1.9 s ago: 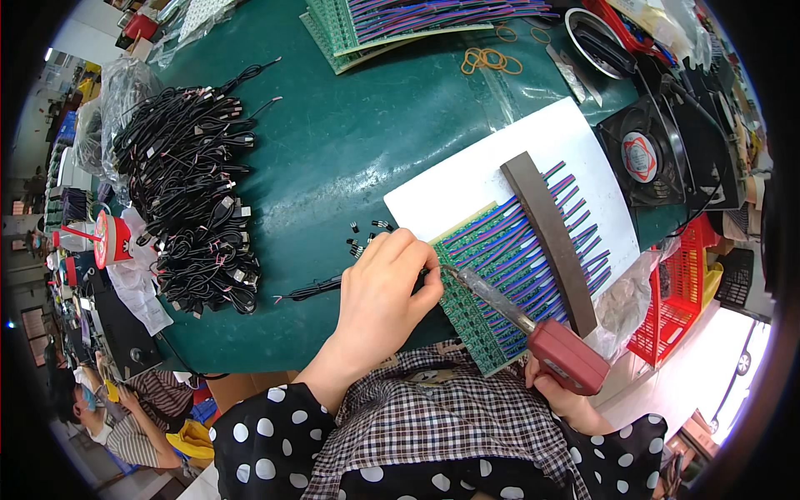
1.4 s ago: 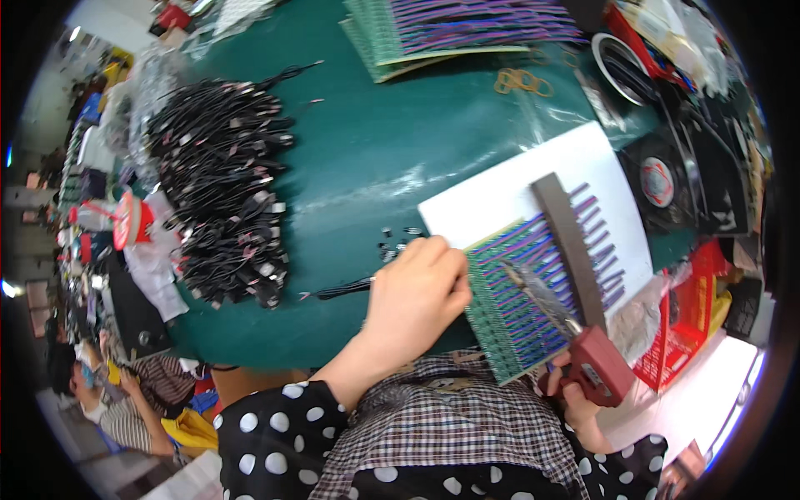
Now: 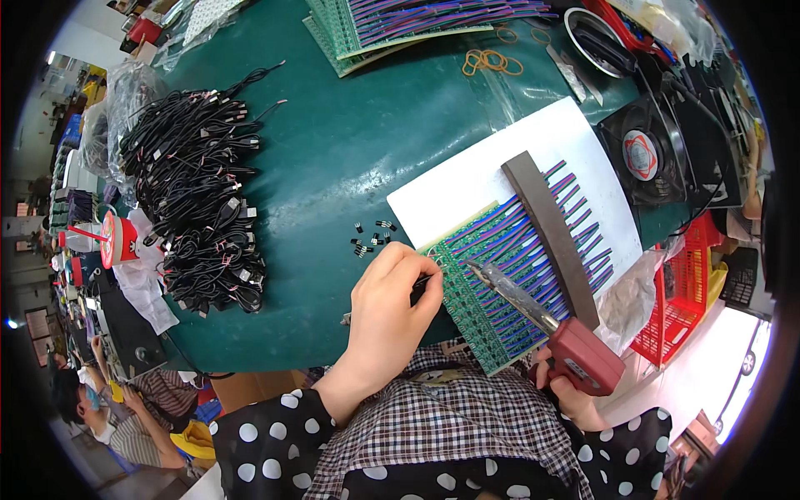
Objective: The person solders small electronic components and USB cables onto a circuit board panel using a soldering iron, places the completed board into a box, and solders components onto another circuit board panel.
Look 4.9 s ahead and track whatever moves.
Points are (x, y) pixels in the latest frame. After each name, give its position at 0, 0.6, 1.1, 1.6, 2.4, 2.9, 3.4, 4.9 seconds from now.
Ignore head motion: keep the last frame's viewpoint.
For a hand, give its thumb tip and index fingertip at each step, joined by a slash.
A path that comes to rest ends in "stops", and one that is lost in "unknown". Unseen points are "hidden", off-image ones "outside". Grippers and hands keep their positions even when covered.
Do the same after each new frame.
red soldering gun: (572, 347) (560, 349) (577, 346) (567, 353) (588, 343) (607, 327) (596, 338) (576, 353)
black USB cable: (416, 290) (355, 316) (354, 316) (353, 317) (350, 320) (351, 277) stops
black USB cable: hidden hidden hidden hidden hidden (237, 243) (305, 284) (421, 287)
left hand: (435, 280)/(432, 272) (434, 274)/(432, 271) (437, 274)/(435, 270) (438, 281)/(438, 275) (440, 279)/(435, 276) (251, 256)/(238, 236) (327, 262)/(328, 255) (438, 285)/(437, 276)
right hand: (549, 382)/(550, 336) (528, 386)/(535, 341) (548, 380)/(543, 346) (542, 390)/(545, 339) (556, 383)/(557, 337) (585, 363)/(580, 327) (568, 376)/(567, 335) (548, 391)/(556, 337)

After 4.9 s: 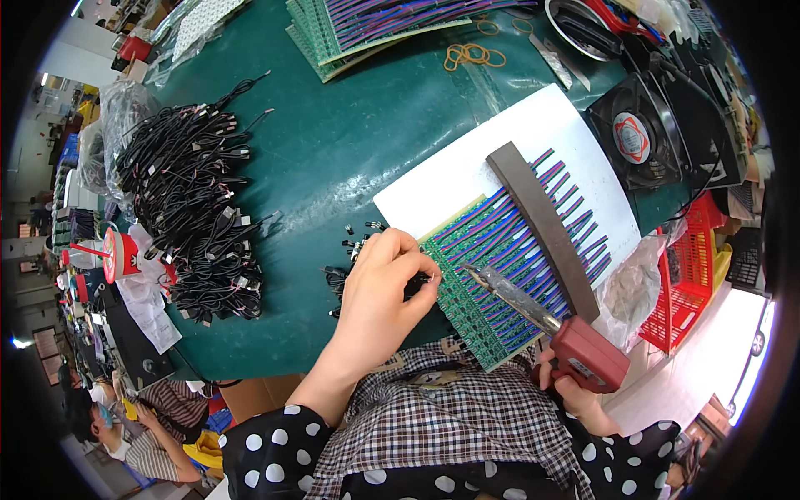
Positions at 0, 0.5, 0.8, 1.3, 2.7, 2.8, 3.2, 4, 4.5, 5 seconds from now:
red soldering gun: (578, 345) (562, 348) (563, 347) (586, 344) (563, 349) (560, 349) (564, 351) (579, 347) stops
right hand: (551, 385)/(557, 330) (530, 384)/(537, 339) (532, 384)/(539, 336) (566, 379)/(558, 337) (534, 385)/(539, 333) (531, 386)/(537, 335) (532, 383)/(543, 335) (559, 382)/(552, 343) stops

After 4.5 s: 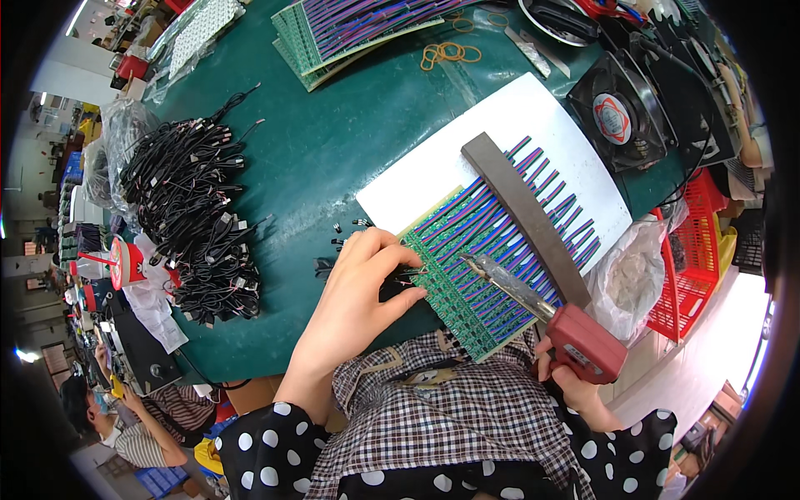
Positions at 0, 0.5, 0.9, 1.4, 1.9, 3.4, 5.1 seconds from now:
black USB cable: (325, 269) (315, 284) (319, 283) (324, 256) (333, 245) (369, 276) (347, 236)
black USB cable: (396, 282) hidden hidden hidden hidden (371, 298) (412, 278)
left hand: (415, 288)/(410, 267) (404, 284)/(404, 273) (409, 275)/(406, 266) (419, 274)/(414, 270) (419, 271)/(416, 265) (392, 265)/(398, 238) (423, 279)/(419, 274)
right hand: (554, 372)/(545, 333) (555, 372)/(547, 333) (548, 377)/(553, 332) (553, 376)/(546, 333) (531, 383)/(538, 326) (550, 374)/(547, 331) (545, 379)/(543, 333)

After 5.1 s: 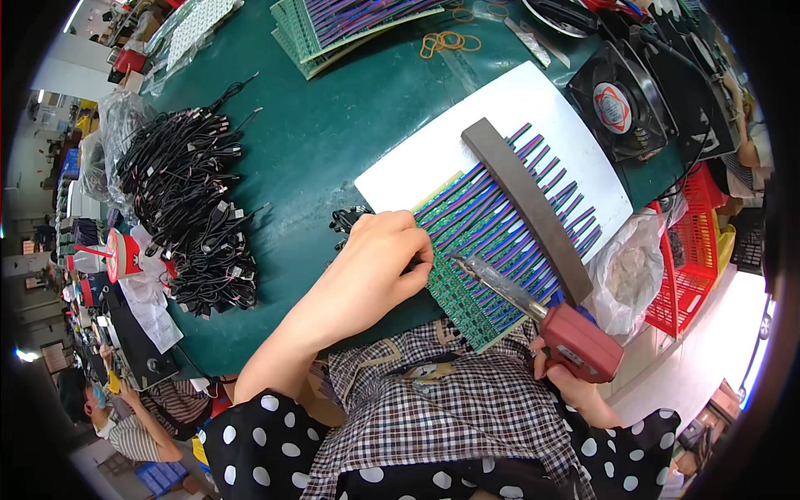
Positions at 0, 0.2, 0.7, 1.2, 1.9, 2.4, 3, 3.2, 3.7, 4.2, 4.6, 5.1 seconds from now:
red soldering gun: (569, 334) (561, 335) (556, 335) (553, 336) (571, 329) (589, 321) (591, 318) (592, 318) (592, 318) (590, 320) (581, 333) (565, 339)
black USB cable: (411, 265) (420, 259) (424, 257) (423, 257) (419, 262) (416, 265) (414, 262) (393, 264) (337, 270) (336, 268) (339, 276) (335, 280)
left hand: (422, 267)/(419, 261) (422, 264)/(419, 258) (423, 262)/(424, 238) (420, 261)/(427, 227) (413, 269)/(417, 262) (422, 271)/(425, 265) (422, 268)/(425, 259) (420, 267)/(423, 257) (424, 257)/(427, 254) (423, 271)/(424, 264) (427, 276)/(436, 254) (423, 273)/(429, 234)
right hand: (547, 370)/(544, 323) (538, 373)/(538, 324) (533, 371)/(534, 327) (527, 373)/(533, 321) (550, 367)/(545, 321) (567, 360)/(561, 316) (567, 361)/(567, 312) (568, 359)/(569, 309) (570, 358)/(568, 308) (569, 359)/(565, 311) (563, 372)/(556, 326) (536, 379)/(541, 322)

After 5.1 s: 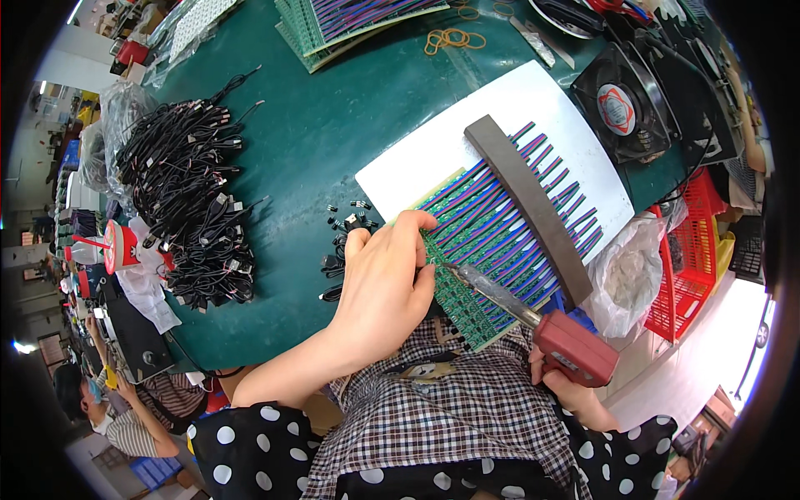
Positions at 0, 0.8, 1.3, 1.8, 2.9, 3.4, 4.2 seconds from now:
red soldering gun: (564, 340) (562, 342) (591, 331) (600, 319) (581, 329) (573, 336) (562, 339)
black USB cable: hidden hidden hidden (239, 214) (410, 301) (417, 294) (415, 285)
left hand: (423, 270)/(430, 231) (424, 269)/(433, 229) (433, 264)/(440, 224) (274, 201)/(267, 191) (435, 297)/(434, 290) (429, 289)/(425, 281) (428, 281)/(421, 273)
right hand: (533, 380)/(539, 323) (532, 380)/(538, 326) (560, 367)/(551, 346) (577, 358)/(569, 323) (551, 367)/(540, 339) (540, 377)/(550, 318) (536, 376)/(538, 331)

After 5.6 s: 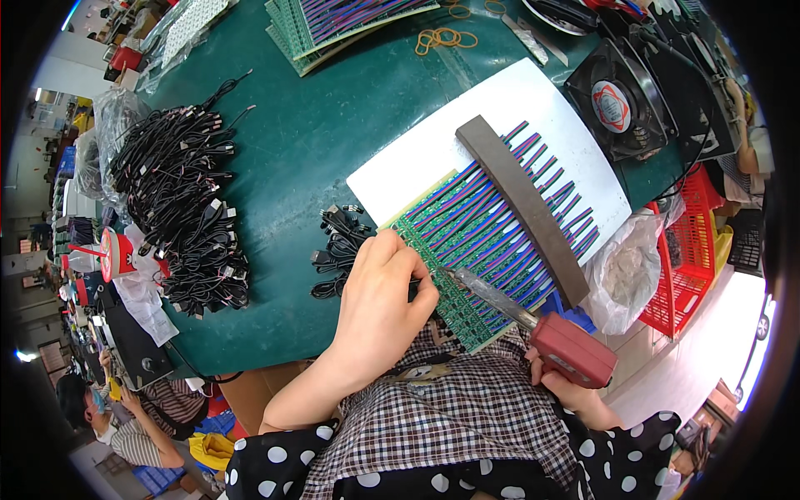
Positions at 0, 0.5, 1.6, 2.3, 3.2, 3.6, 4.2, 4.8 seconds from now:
red soldering gun: (560, 341) (569, 337) (562, 348) (575, 341) (596, 318) (576, 311) (574, 304) (558, 300)
black USB cable: (414, 289) (417, 281) (432, 283) (429, 283) (374, 295) stops
black USB cable: hidden hidden hidden hidden (218, 293) (424, 356) (474, 361) (471, 352)
left hand: (422, 282)/(414, 278) (419, 284)/(416, 275) (427, 285)/(426, 278) (423, 284)/(421, 278) (230, 289)/(218, 284) (452, 356)/(446, 352) (491, 364)/(485, 360) (491, 360)/(483, 352)
right hand: (529, 380)/(534, 328) (545, 372)/(539, 332) (534, 386)/(536, 335) (549, 378)/(543, 337) (578, 359)/(570, 317) (506, 374)/(527, 315) (514, 347)/(520, 318) (501, 351)/(526, 292)

